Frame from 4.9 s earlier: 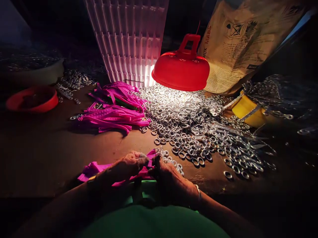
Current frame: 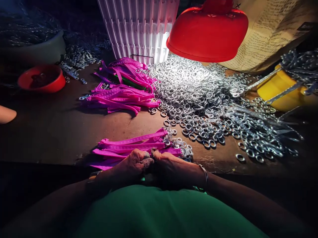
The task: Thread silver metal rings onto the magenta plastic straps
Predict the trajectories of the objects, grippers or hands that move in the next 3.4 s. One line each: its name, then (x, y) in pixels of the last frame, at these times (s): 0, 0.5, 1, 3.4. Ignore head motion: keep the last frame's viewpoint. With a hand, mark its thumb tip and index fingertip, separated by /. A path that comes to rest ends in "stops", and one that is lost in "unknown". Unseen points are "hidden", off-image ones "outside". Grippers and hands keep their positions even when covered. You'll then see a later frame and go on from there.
left hand: (154, 161)/(143, 169) (154, 157)/(148, 164) (159, 153)/(155, 155) (128, 117)/(126, 104)
right hand: (152, 170)/(154, 169) (155, 163)/(153, 164) (158, 160)/(156, 153) (194, 124)/(190, 117)

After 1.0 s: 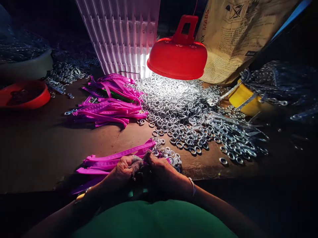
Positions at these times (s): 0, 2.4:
left hand: (147, 165)/(144, 168) (117, 130)/(116, 117)
right hand: (148, 173)/(145, 166) (181, 133)/(177, 126)

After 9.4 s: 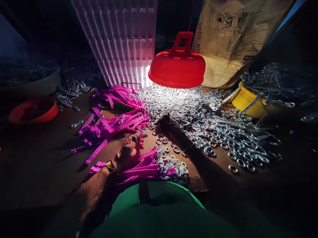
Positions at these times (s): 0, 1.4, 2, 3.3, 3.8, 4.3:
magenta plastic strap: (138, 141) (117, 158) (153, 174) hidden hidden hidden
left hand: (142, 133)/(144, 136) (149, 141)/(145, 146) (153, 172)/(147, 187) (131, 150)/(135, 148) (100, 128)/(108, 122) (112, 130)/(113, 133)
right hand: (159, 119)/(160, 121) (150, 142)/(150, 143) (154, 187)/(152, 174) (198, 130)/(195, 132) unknown

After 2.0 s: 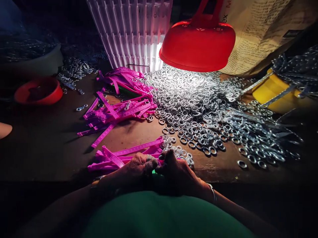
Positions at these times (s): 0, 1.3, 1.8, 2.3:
left hand: (161, 161)/(153, 174) (137, 137)/(140, 136) (105, 113)/(113, 107) (117, 115)/(119, 119)
right hand: (159, 174)/(158, 162) (211, 121)/(206, 123) unknown

